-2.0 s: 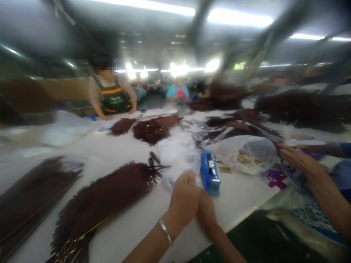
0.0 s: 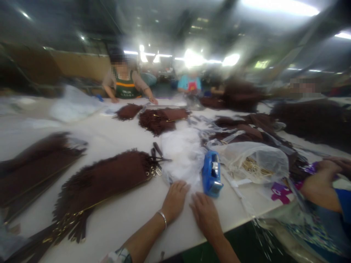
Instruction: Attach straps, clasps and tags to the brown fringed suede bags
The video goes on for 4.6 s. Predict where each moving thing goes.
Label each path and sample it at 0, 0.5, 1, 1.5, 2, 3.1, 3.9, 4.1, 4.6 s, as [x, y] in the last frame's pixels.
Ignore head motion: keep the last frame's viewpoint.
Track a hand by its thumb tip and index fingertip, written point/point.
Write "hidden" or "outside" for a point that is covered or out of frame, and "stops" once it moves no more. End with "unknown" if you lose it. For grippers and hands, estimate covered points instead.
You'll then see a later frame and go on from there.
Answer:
small clear plastic sleeve: [190, 197] [190, 210] [188, 219] [146, 256] outside [65, 251] [66, 257] outside outside
brown suede tassel: [80, 231] [80, 231] [80, 231] [80, 231] [80, 231] [81, 226] [75, 237] [72, 239] [69, 242]
left hand: [184, 194]/[191, 187] [186, 196]/[192, 191] [183, 205]/[187, 201] outside/[148, 260] outside [53, 253]/[65, 246] [58, 262]/[66, 260] outside outside
right hand: [194, 205]/[193, 197] [192, 229]/[194, 208] [200, 252]/[193, 245] [153, 242]/[160, 252] outside [56, 238]/[79, 232] [59, 241]/[63, 241] [48, 250]/[61, 249] [51, 245]/[58, 247]

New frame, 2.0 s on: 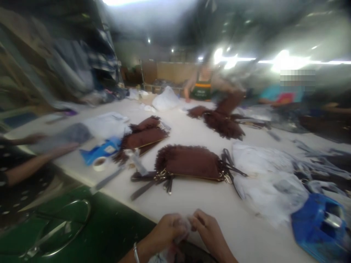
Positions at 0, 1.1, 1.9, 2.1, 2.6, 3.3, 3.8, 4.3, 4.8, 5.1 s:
small clear plastic sleeve: [184, 226] [165, 192] [173, 197] [169, 198] [154, 215] [158, 210] [160, 209] [163, 210] [163, 207] [162, 206]
left hand: [187, 229]/[184, 230] [161, 188]/[164, 189] [167, 196]/[171, 198] [165, 197]/[167, 201] [156, 207]/[152, 213] [158, 203]/[155, 208] [159, 204]/[157, 208] [165, 200]/[160, 208] [165, 201]/[160, 207] [162, 202]/[159, 207]
right hand: [191, 216]/[194, 228] [168, 181]/[174, 187] [172, 185]/[169, 185] [166, 186]/[167, 190] [167, 184]/[166, 187] [168, 184]/[169, 188] [166, 184]/[168, 188] [167, 185]/[170, 188] [168, 184]/[171, 187] [168, 181]/[174, 186]

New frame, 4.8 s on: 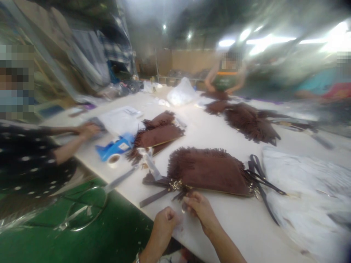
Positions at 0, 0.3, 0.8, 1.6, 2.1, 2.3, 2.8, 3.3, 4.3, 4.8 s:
small clear plastic sleeve: [178, 222] [177, 220] [176, 217] [178, 215] [180, 222] [180, 228] [180, 225] [186, 217] [189, 205] [190, 205]
brown suede tassel: [183, 199] [184, 199] [184, 199] [183, 200] [184, 200] [184, 201] [185, 201] [186, 203] [189, 200] [190, 202]
left hand: [181, 216]/[175, 221] [178, 215]/[174, 221] [178, 213]/[174, 218] [178, 214]/[178, 217] [183, 215]/[177, 221] [183, 213]/[178, 222] [183, 212]/[176, 221] [187, 206]/[189, 214] [188, 196]/[188, 198] [189, 193]/[188, 197]
right hand: [185, 197]/[189, 200] [185, 195]/[192, 200] [186, 194]/[191, 200] [185, 195]/[192, 201] [185, 195]/[191, 200] [186, 196]/[192, 200] [187, 196]/[193, 201] [189, 195]/[191, 204] [194, 196]/[194, 205] [195, 196]/[195, 205]

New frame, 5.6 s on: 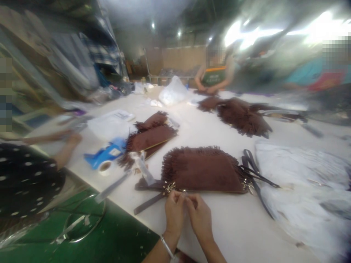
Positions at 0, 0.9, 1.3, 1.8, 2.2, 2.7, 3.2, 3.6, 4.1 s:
right hand: [189, 198]/[187, 200] [186, 196]/[187, 195] [185, 196]/[185, 199] [184, 193]/[184, 200] [186, 189]/[186, 201] [189, 190]/[190, 197] [189, 193]/[188, 197] [191, 192]/[189, 197] [192, 193]/[190, 198]

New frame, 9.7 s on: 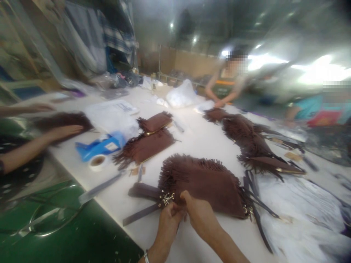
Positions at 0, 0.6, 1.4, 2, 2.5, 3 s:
small clear plastic sleeve: [180, 221] [180, 223] [182, 225] [183, 225] [184, 230] [187, 231]
brown suede tassel: [180, 216] [180, 220] [182, 222] [183, 222] [184, 228] [187, 228]
right hand: [190, 208]/[183, 201] [192, 210]/[186, 204] [189, 219]/[185, 211] [186, 216]/[184, 219] [186, 218]/[182, 219] [187, 222]/[183, 220]

